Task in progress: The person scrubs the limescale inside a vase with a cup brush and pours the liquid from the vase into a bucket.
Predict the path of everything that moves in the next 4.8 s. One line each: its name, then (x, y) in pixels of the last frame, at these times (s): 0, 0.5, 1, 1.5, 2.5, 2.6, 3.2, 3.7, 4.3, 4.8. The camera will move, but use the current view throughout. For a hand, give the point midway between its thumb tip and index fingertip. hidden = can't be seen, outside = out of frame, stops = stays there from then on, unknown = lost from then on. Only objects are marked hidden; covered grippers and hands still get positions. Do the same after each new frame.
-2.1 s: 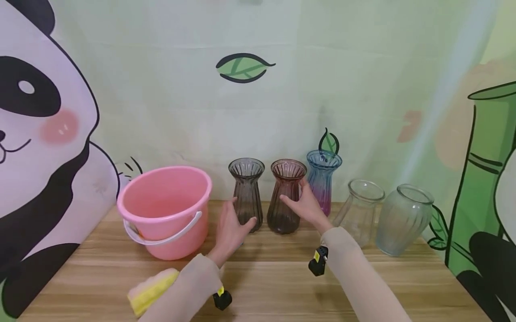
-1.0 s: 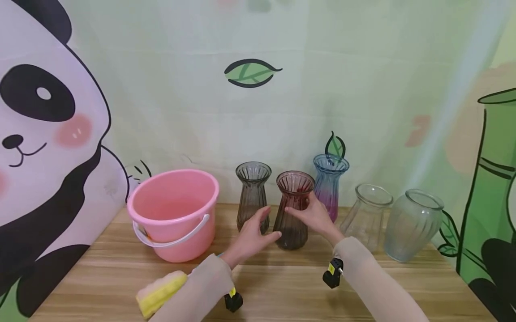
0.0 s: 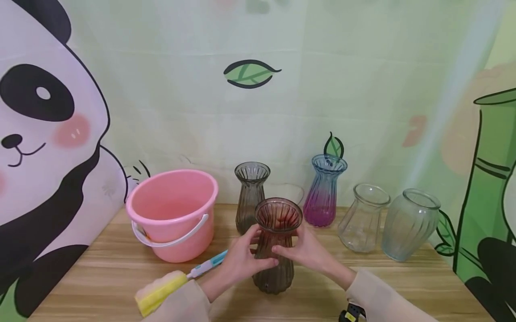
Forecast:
yellow sponge cup brush with blue handle: (192, 275) (192, 275) (192, 275) (190, 274) (193, 272) (198, 265) (210, 245) (216, 227) (207, 182) (233, 198)
left hand: (270, 235) (269, 242) (249, 247) (240, 245) (242, 222) (245, 216) (229, 182) (181, 179) (124, 158) (160, 151)
right hand: (270, 228) (269, 234) (273, 241) (273, 246) stops

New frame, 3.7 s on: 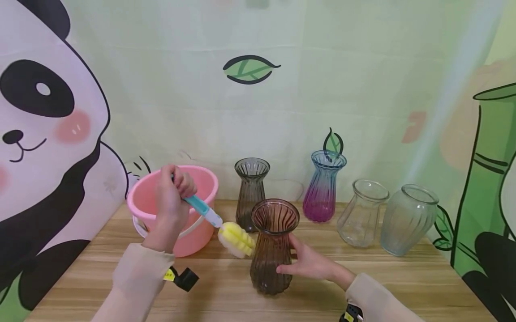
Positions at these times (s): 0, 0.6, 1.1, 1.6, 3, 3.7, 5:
yellow sponge cup brush with blue handle: (216, 221) (207, 177) (233, 192) (246, 194) (273, 229) (272, 242) (276, 229)
left hand: (181, 174) (125, 153) (160, 146) (199, 136) (270, 178) (273, 187) (279, 176)

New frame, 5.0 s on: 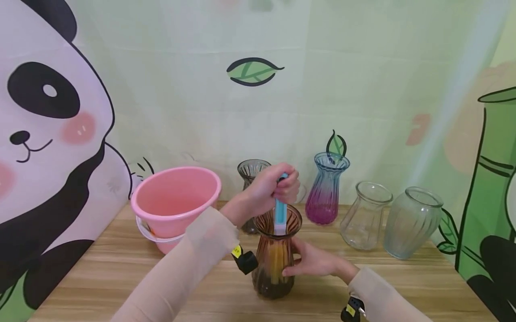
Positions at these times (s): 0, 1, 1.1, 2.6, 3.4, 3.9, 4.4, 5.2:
yellow sponge cup brush with blue handle: (280, 231) (276, 250) (276, 250) (274, 251) (273, 218) (273, 235) (275, 253) (269, 219)
left hand: (283, 178) (279, 193) (278, 189) (275, 193) (274, 152) (275, 177) (277, 194) (268, 154)

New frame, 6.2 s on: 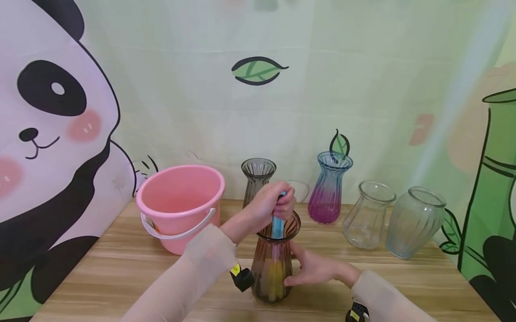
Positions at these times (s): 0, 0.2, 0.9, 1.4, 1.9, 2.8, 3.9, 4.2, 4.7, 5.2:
yellow sponge cup brush with blue handle: (276, 251) (275, 251) (275, 214) (279, 242) (279, 249) (278, 218) (278, 250) (278, 233) (270, 213) (263, 205)
left hand: (280, 193) (280, 192) (273, 149) (281, 184) (282, 191) (281, 155) (282, 190) (277, 171) (249, 150) (233, 141)

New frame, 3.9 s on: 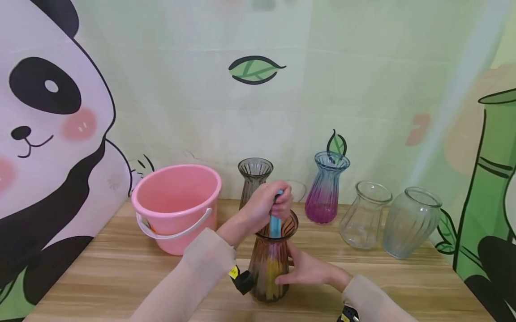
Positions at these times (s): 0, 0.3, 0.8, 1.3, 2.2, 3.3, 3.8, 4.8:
yellow sponge cup brush with blue handle: (274, 250) (274, 233) (265, 213) (259, 205) (228, 188) (193, 254) (201, 253) (203, 264)
left hand: (279, 190) (273, 171) (246, 149) (229, 140) (148, 131) (235, 199) (252, 210) (251, 231)

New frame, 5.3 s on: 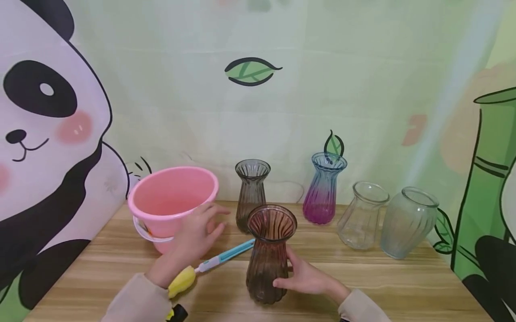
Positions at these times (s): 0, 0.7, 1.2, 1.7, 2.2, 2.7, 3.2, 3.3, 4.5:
red-brown ribbed glass vase: (268, 258) (267, 256) (266, 247) (255, 201) (252, 178) (237, 165) (236, 167) (236, 168) (251, 210)
left hand: (226, 213) (135, 187) (141, 193) (139, 194) (140, 194) (140, 194) (139, 194) (139, 194) (247, 202)
right hand: (270, 251) (265, 248) (263, 241) (262, 212) (254, 180) (243, 160) (240, 161) (242, 161) (252, 213)

